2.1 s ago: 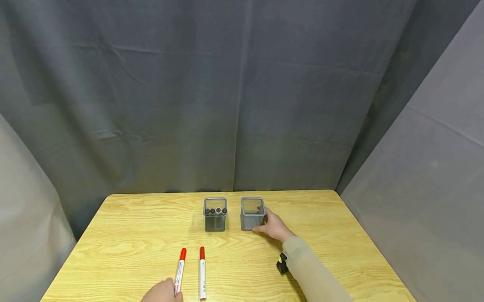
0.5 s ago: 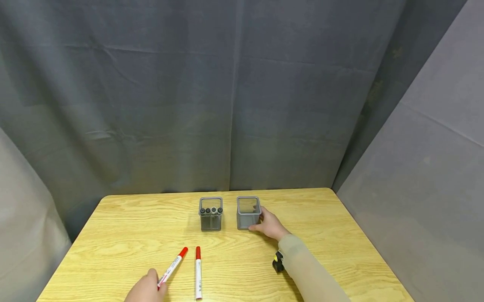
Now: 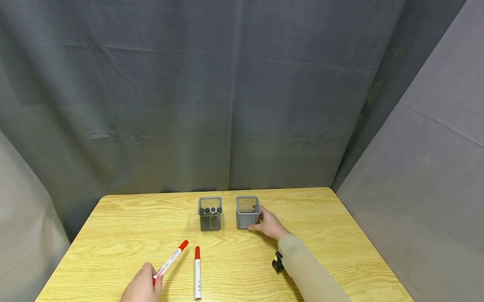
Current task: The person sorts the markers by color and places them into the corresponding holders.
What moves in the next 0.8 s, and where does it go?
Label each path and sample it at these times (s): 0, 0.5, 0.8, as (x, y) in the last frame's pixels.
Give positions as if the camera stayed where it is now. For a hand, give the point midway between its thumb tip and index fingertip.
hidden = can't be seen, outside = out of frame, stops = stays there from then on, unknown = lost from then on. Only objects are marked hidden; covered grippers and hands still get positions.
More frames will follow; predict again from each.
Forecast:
white marker with red cap: (171, 260) (186, 241) (204, 226)
left hand: (170, 273) (184, 253) (199, 239)

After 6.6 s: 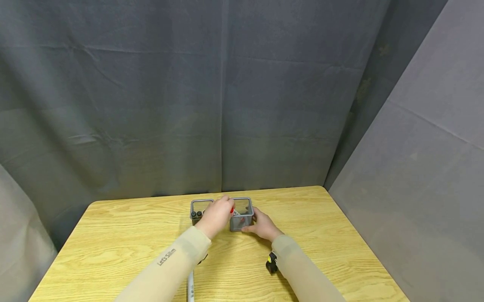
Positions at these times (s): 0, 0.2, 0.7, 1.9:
left hand: (241, 211) (241, 211) (242, 212) (228, 208)

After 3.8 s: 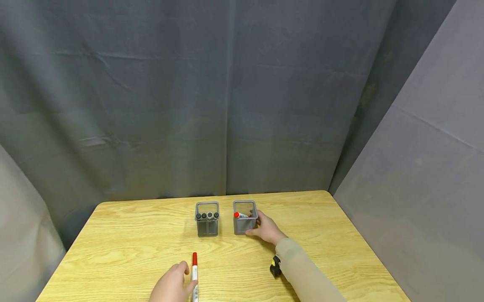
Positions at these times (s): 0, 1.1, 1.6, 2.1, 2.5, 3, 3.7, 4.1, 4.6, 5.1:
white marker with red cap: (195, 278) (195, 278) (195, 278) (194, 274) (193, 270) (192, 262) (191, 257) (191, 257) (193, 248) (193, 234)

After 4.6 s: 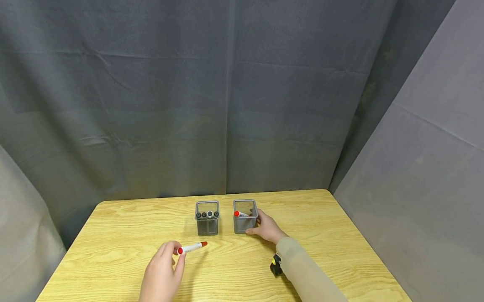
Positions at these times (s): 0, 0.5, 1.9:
white marker with red cap: (193, 247) (193, 233) (219, 203)
left hand: (193, 248) (191, 234) (217, 204)

